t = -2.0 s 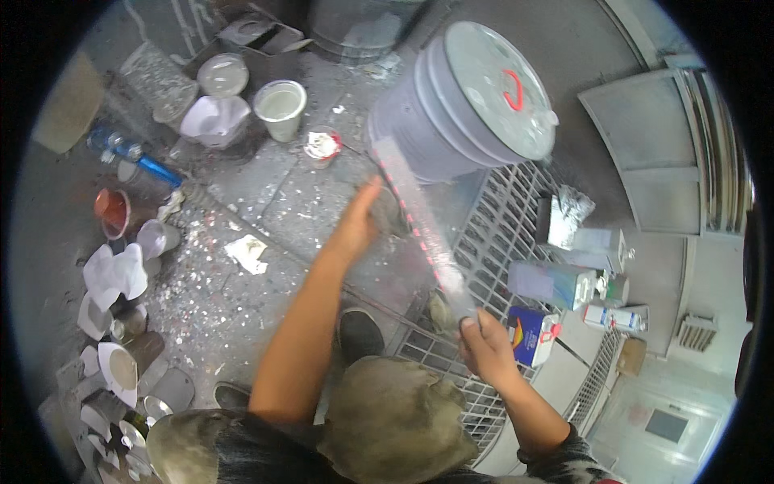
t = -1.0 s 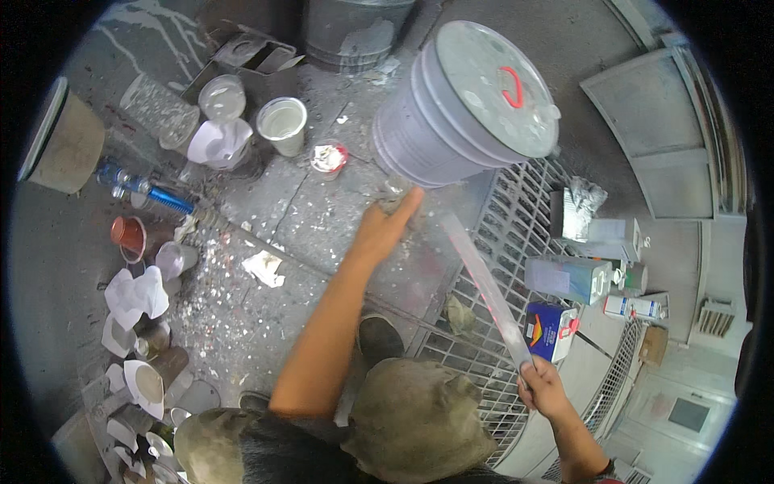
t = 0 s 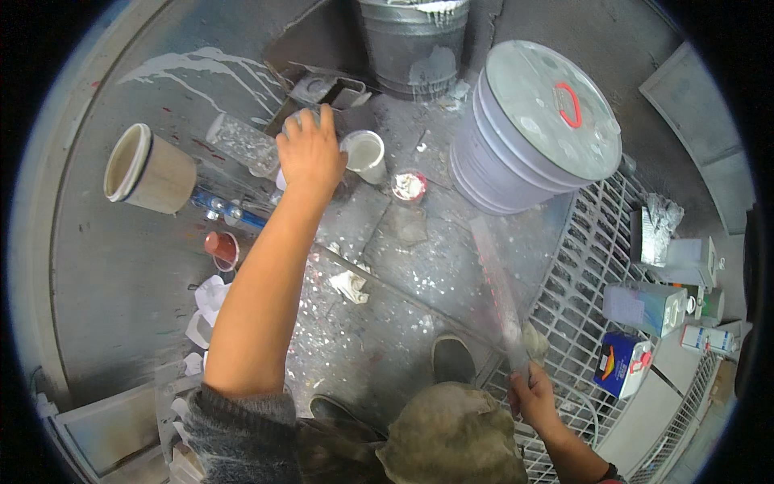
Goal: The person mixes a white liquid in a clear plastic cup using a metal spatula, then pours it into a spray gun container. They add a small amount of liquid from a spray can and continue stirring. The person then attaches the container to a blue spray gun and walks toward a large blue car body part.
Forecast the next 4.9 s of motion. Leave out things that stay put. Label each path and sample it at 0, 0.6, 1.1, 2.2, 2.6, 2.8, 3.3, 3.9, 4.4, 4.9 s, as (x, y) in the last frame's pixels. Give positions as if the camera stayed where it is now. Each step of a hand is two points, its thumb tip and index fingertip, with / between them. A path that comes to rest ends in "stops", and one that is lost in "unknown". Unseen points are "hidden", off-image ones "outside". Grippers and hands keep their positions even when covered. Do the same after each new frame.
long metal spatula: (502, 300) (525, 296) (547, 335) (547, 339) (543, 342) (540, 346) (532, 349) (519, 297) (422, 358) (413, 347)
plastic cup with white paint streaks: (302, 127) (329, 209) (299, 297) (292, 118) (283, 108) stops
clear plastic mixing cup: (242, 143) (242, 143) (242, 143) (242, 143) (242, 143) (255, 148) (251, 135) (395, 257) (359, 362) (355, 363)
left hand: (338, 152)/(323, 110) (231, 170)/(277, 153) (245, 204)/(297, 209) (269, 86)/(252, 76) (255, 104)/(228, 92) (243, 116)/(219, 112) (240, 103)/(237, 88) (311, 219)/(341, 203) (356, 416)/(338, 302) (351, 398)/(344, 340)
right hand: (515, 374)/(510, 379) (568, 379)/(564, 349) (580, 333)/(575, 344) (568, 323)/(556, 347) (561, 329)/(553, 346) (555, 333)/(549, 350) (547, 335)/(540, 352) (475, 281)/(481, 283) (378, 356)/(398, 351) (375, 345)/(377, 338)

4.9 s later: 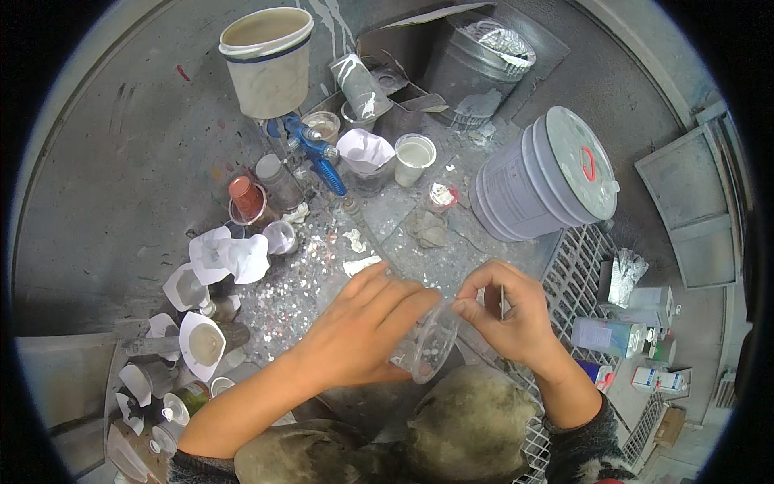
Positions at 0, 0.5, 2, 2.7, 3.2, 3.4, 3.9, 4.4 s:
clear plastic mixing cup: (411, 333) (414, 323) (427, 287) (457, 319) (450, 316) (446, 315) (445, 306) (444, 297)
left hand: (404, 370)/(436, 295) (408, 353)/(431, 278) (383, 304)/(371, 235) (378, 299)/(367, 282) (371, 294)/(369, 279) (368, 282)/(366, 270) (385, 277)/(384, 267) (384, 295)/(380, 286)
right hand: (457, 306)/(468, 296) (454, 294)/(462, 279) (511, 227)/(453, 225) (535, 298)/(499, 245) (527, 299)/(493, 252) (523, 295)/(488, 254) (524, 284)/(485, 254) (521, 282)/(483, 253)

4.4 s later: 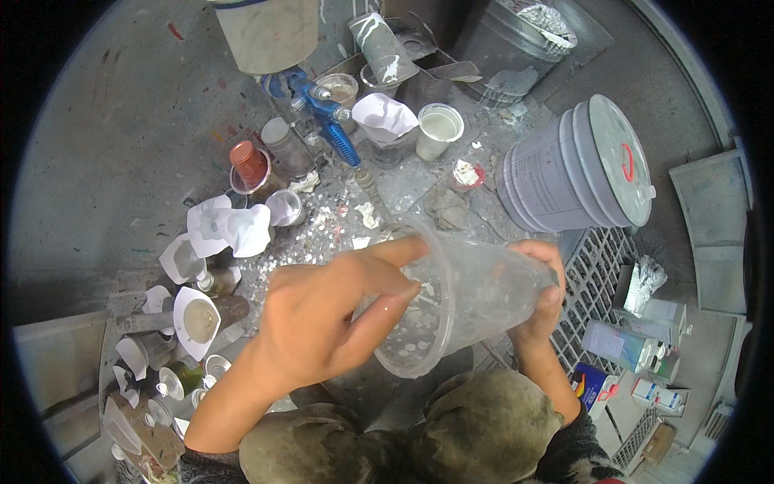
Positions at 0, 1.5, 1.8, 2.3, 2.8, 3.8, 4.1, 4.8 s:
long metal spatula: hidden hidden hidden hidden hidden hidden (699, 401) (662, 402)
clear plastic mixing cup: (462, 294) (569, 263) (741, 312) hidden hidden hidden (689, 435) (654, 431)
left hand: (394, 294)/(390, 285) (317, 421)/(316, 369) outside/(293, 465) unknown
right hand: (556, 294)/(511, 248) (635, 268)/(595, 248) unknown

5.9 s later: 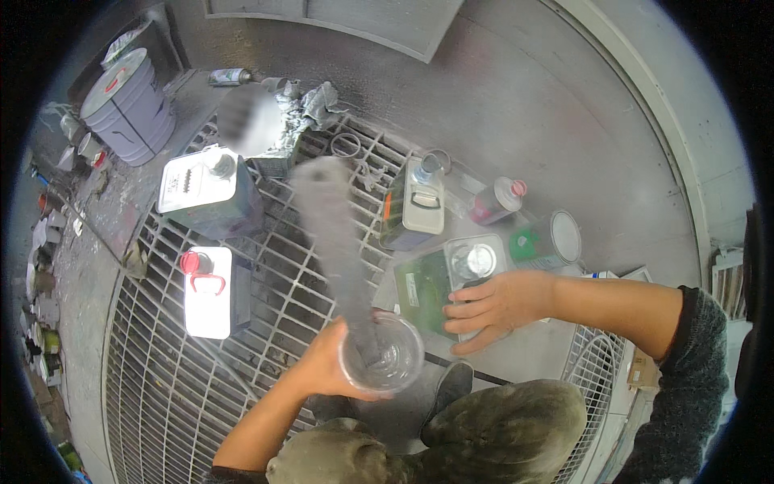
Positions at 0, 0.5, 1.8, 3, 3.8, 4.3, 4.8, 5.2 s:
long metal spatula: (341, 260) (503, 275) (523, 253) (514, 152) (663, 61) hidden hidden hidden
clear plastic mixing cup: (381, 353) (451, 346) (462, 332) (456, 250) (631, 140) (681, 142) (678, 142) (673, 141)
large green-label metal can: (453, 281) (458, 268) (457, 263) (625, 265) hidden hidden hidden hidden
white pull-ring can cap: (480, 259) (466, 257) (533, 283) (689, 318) hidden hidden hidden hidden
left hand: (383, 396)/(382, 312) (441, 380)/(466, 305) (452, 365)/(466, 291) (458, 306)/(450, 203) (681, 166)/(637, 90) unknown
right hand: (484, 314)/(450, 346) (492, 280)/(505, 265) (527, 295)/(535, 293) (665, 301)/(666, 251) unknown

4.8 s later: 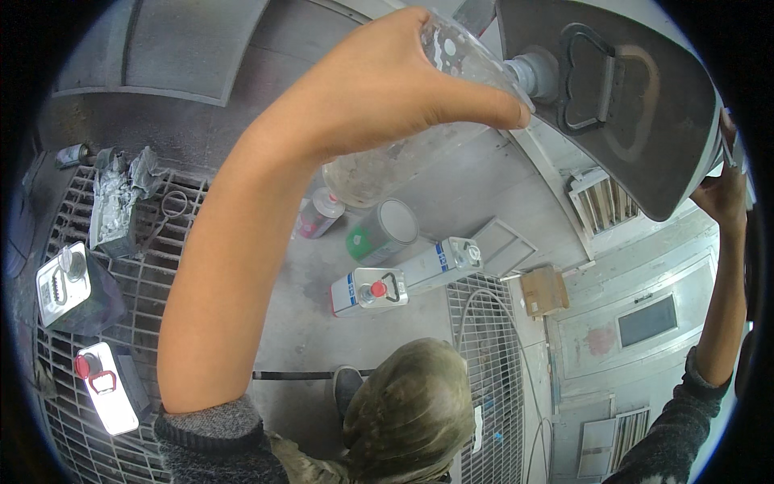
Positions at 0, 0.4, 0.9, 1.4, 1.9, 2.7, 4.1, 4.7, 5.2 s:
long metal spatula: (476, 17) (470, 17) (455, 32) (425, 67) (436, 110) (205, 171) (96, 268) (130, 227) (261, 203)
clear plastic mixing cup: (421, 121) (413, 123) (403, 136) (382, 157) (419, 223) (252, 328) (184, 356) (201, 342) (218, 325)
large green-label metal can: (617, 103) (612, 97) (600, 111) (573, 154) (568, 224) (415, 243) (305, 292) (304, 310) (306, 312)
white pull-ring can cap: hidden hidden hidden hidden (660, 306) hidden (386, 284) (381, 284) hidden
left hand: (557, 129)/(512, 63) (570, 129)/(499, 55) (526, 140)/(475, 68) (446, 183)/(408, 91) (440, 286)/(417, 162) (309, 401)/(207, 241) (242, 386)/(102, 331) (236, 377)/(159, 299) (227, 353)/(225, 262)
right hand: (679, 170)/(707, 121) (674, 170)/(698, 117) (658, 184)/(695, 132) (612, 215)/(658, 154) (631, 213)/(642, 193) (440, 287)/(437, 263) (337, 339)/(359, 280) (334, 355)/(356, 286) (333, 359)/(355, 288)

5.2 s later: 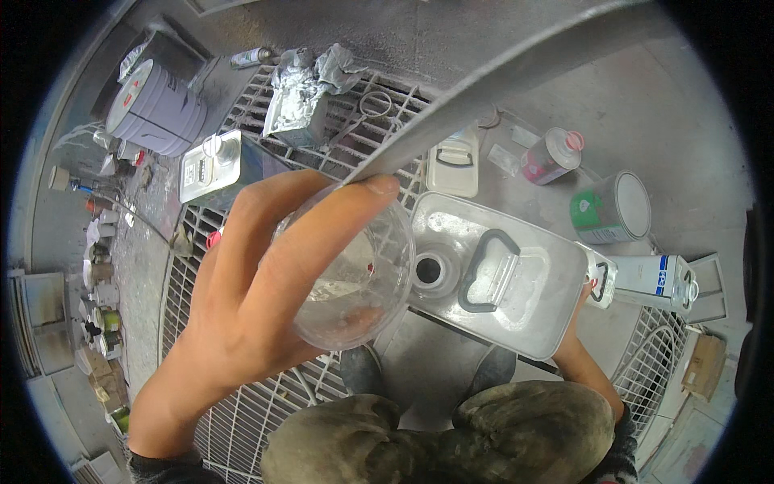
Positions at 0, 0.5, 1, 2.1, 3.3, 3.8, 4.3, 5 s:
long metal spatula: (466, 103) (533, 126) (543, 155) (574, 169) (406, 57) (337, 80) (227, 195) (299, 180)
clear plastic mixing cup: (345, 269) (355, 268) (363, 272) (366, 290) (344, 280) (311, 261) (295, 292) (351, 299)
large green-label metal can: (496, 273) (492, 283) (486, 285) (481, 286) (487, 277) (474, 264) (494, 209) (561, 173)
white pull-ring can cap: hidden hidden hidden hidden (595, 263) (595, 240) (585, 192) (628, 194)
left hand: (357, 299)/(369, 182) (360, 295)/(419, 178) (358, 301)/(448, 191) (359, 319)/(472, 206) (349, 307)/(351, 187) (333, 287)/(310, 181) (336, 335)/(259, 245) (380, 344)/(274, 249)
right hand: (499, 336)/(564, 268) (495, 339)/(566, 271) (518, 322)/(540, 266) (571, 306)/(535, 255) (537, 349)/(546, 258) (511, 339)/(567, 231) (510, 270)/(575, 189) (566, 209)/(619, 188)

